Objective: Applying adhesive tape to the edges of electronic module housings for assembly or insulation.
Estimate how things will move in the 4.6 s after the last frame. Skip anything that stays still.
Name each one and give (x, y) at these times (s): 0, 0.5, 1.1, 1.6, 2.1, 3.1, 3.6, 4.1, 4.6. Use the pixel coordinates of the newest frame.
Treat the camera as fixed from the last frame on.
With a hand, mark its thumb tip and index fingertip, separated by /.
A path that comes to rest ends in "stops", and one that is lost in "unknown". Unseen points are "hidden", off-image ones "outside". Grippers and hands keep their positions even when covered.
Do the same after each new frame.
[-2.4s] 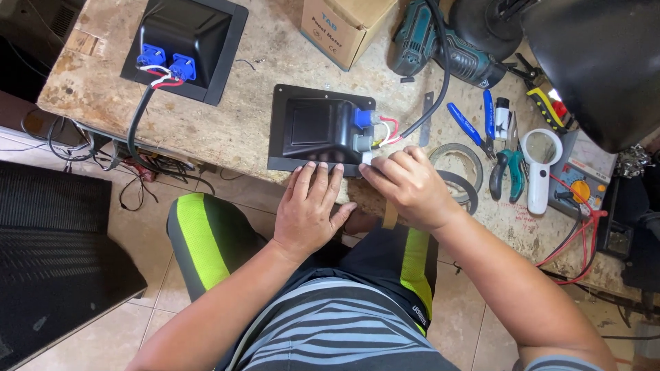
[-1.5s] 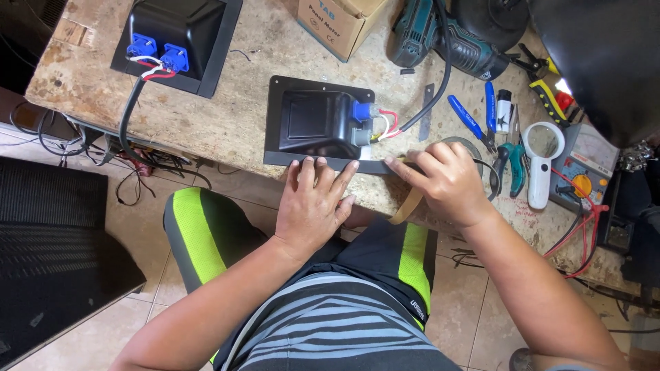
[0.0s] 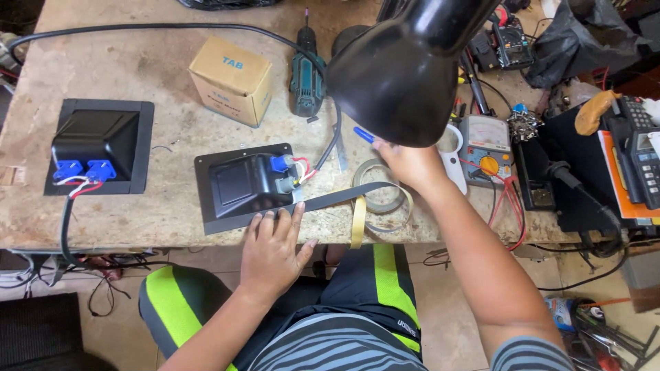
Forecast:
black foam tape strip with yellow backing: (359, 192) (359, 192) (359, 192) (359, 192) (359, 192) (359, 192) (359, 192) (349, 225) (360, 219)
thin metal cutter blade: (340, 149) (332, 137) (319, 172) (304, 207) (303, 207) (306, 220) (425, 157) (423, 171) (423, 171)
left hand: (317, 243)/(300, 206) (313, 242)/(297, 206) (307, 248)/(291, 212) (297, 243)/(294, 212) (296, 244)/(296, 211) (290, 240)/(294, 214) (310, 240)/(303, 206) (304, 240)/(298, 213) (319, 233)/(297, 204)
right hand: (379, 143)/(384, 144) (339, 144)/(342, 141) (369, 150)/(364, 142) (309, 222)/(307, 210) (307, 220)/(305, 208) (309, 238)/(309, 227) (418, 166)/(429, 149) (318, 199)/(317, 197) (349, 177)/(352, 172)

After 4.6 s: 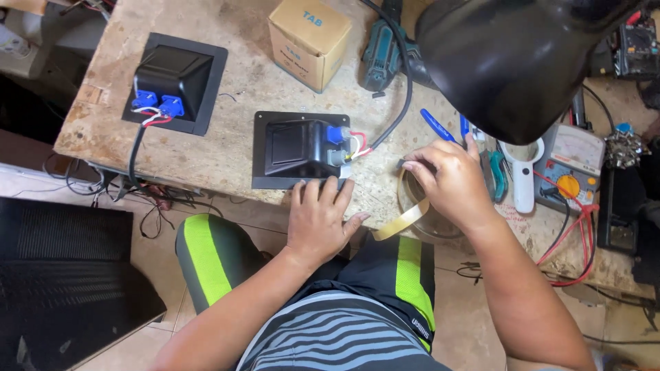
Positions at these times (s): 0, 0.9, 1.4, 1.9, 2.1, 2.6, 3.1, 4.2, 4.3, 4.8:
black module housing with blue and grey connectors: (301, 149) (314, 153) (352, 186) (355, 181) (353, 173) (343, 164) (364, 169) (377, 152) stops
black foam tape strip with yellow backing: (407, 211) (436, 198) (420, 209) (526, 202) (557, 218) (563, 244) (475, 251) (398, 251) stops
left hand: (361, 215)/(346, 180) (320, 184)/(326, 118) (357, 180)/(310, 126) (356, 193)/(309, 132) (358, 184)/(309, 139) (395, 196)/(409, 177) (357, 203)/(381, 165) (385, 228)/(393, 227) (381, 225)/(390, 221) (376, 227)/(374, 219)
right hand: (407, 164)/(411, 161) (343, 229)/(344, 213) (426, 177)/(424, 171) (571, 200)/(564, 187) (620, 221)/(614, 195) (633, 232)/(628, 211) (492, 234)/(476, 210) (392, 234)/(392, 207) (384, 240)/(385, 209) (390, 229)/(384, 219)

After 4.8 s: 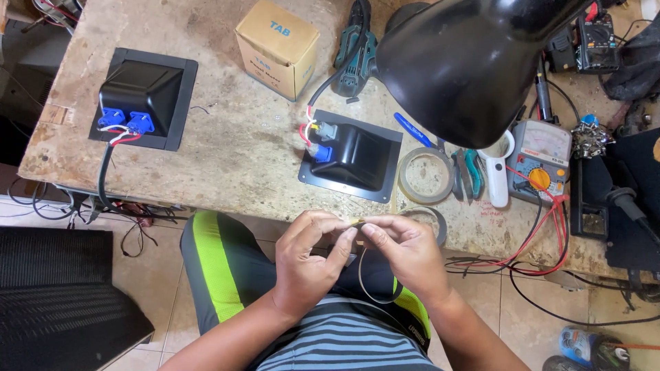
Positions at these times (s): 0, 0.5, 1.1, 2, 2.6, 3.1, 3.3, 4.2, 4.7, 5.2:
black foam tape strip with yellow backing: (371, 253) (381, 245) (393, 235) (378, 236) (362, 230) (365, 222) stops
left hand: (350, 232)/(347, 225) (336, 224)/(339, 224) (360, 243)/(361, 242) (308, 230)/(306, 231) (308, 213)/(303, 214) (298, 181)/(295, 179) (303, 185)/(303, 189) (297, 183)/(294, 183) stops
right hand: (366, 233)/(361, 223) (386, 242)/(381, 237) (410, 239)/(381, 212) (373, 280)/(378, 242) (383, 237)/(369, 222) (362, 192)/(364, 206) (370, 194)/(368, 207) (370, 190)/(378, 206) stops

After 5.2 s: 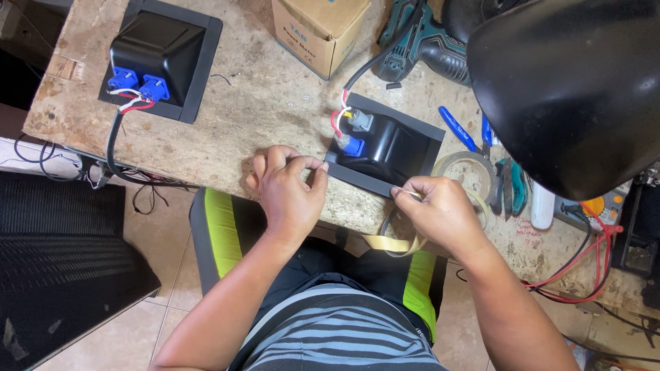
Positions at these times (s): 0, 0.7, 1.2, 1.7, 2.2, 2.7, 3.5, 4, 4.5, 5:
black foam tape strip with yellow backing: (392, 229) (391, 228) (389, 228) (391, 226) (394, 228) (422, 230) (436, 226) (413, 235) (413, 229) (423, 226)
left hand: (320, 174)/(316, 172) (322, 173)/(316, 173) (302, 184)/(308, 164) (356, 206)/(339, 168) (374, 220)/(366, 179) (382, 221)/(384, 184) (391, 222)/(396, 187) (394, 218)/(374, 186) (392, 219)/(383, 186) (387, 218)/(393, 190)
right hand: (395, 195)/(404, 211) (393, 193)/(404, 210) (392, 195)/(402, 212) (391, 192)/(404, 213) (391, 191)/(403, 212) (431, 199)/(427, 209) (446, 198)/(448, 192) (412, 198)/(420, 213) (412, 194)/(421, 205) (438, 199)/(431, 174)

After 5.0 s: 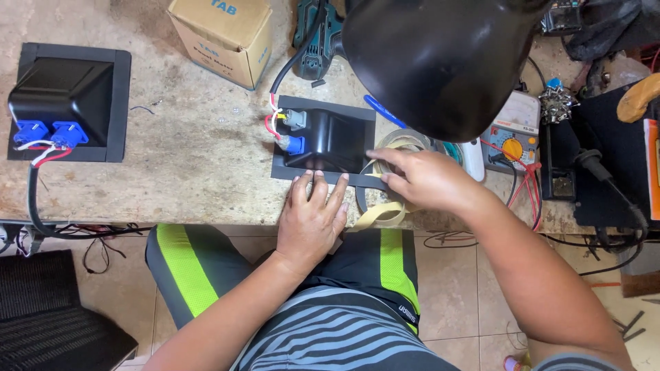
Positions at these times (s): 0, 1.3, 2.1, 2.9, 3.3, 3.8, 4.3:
black module housing with blue and grey connectors: (325, 141) (299, 138) stops
black foam tape strip with yellow backing: (377, 204) (364, 227) (370, 213) (366, 212) (368, 212) (363, 213) (362, 212)
left hand: (344, 205)/(343, 178) (318, 188)/(293, 174) (304, 190)/(299, 173) (299, 195)/(304, 178) (312, 197)/(323, 174) (313, 201)/(324, 178) (331, 204)/(332, 178)
right hand: (383, 176)/(372, 156) (335, 190)/(341, 187) (345, 174)/(339, 189) (352, 179)/(349, 188) (348, 170)/(343, 177) (350, 181)/(358, 188) (348, 181)/(357, 187)

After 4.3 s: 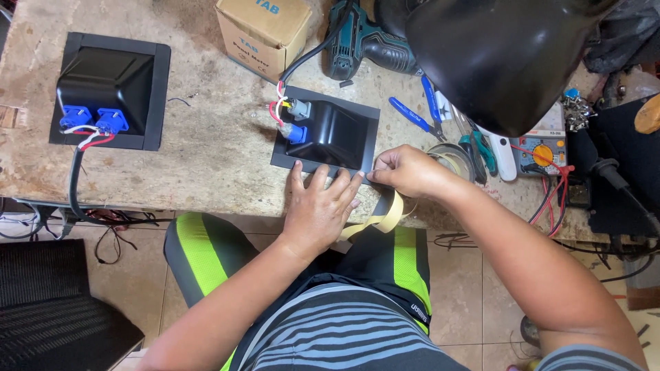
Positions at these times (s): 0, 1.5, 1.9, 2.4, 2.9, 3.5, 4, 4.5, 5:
black module housing with blue and grey connectors: (326, 132) (315, 150) (312, 155) (309, 152) (297, 148) (299, 144) (302, 155) stops
black foam tape strip with yellow backing: (385, 209) (392, 183) stops
thin metal cutter blade: hidden hidden hidden hidden hidden (476, 147) (406, 203) (363, 195) (363, 184)
left hand: (356, 201)/(357, 175) (347, 181)/(350, 170) (341, 195)/(349, 184) (340, 191)/(350, 182) (344, 183)/(345, 180) (336, 180)/(345, 178) (386, 208)/(380, 166) (350, 207)/(338, 187) (347, 199)/(353, 183)
right hand: (372, 179)/(380, 185) (510, 158)/(512, 144) (513, 194)/(519, 185) (482, 187)/(481, 166) (485, 183)/(485, 159) (484, 165)/(485, 153) (422, 227)/(418, 213) (363, 220)/(367, 204) (366, 205)/(368, 189)

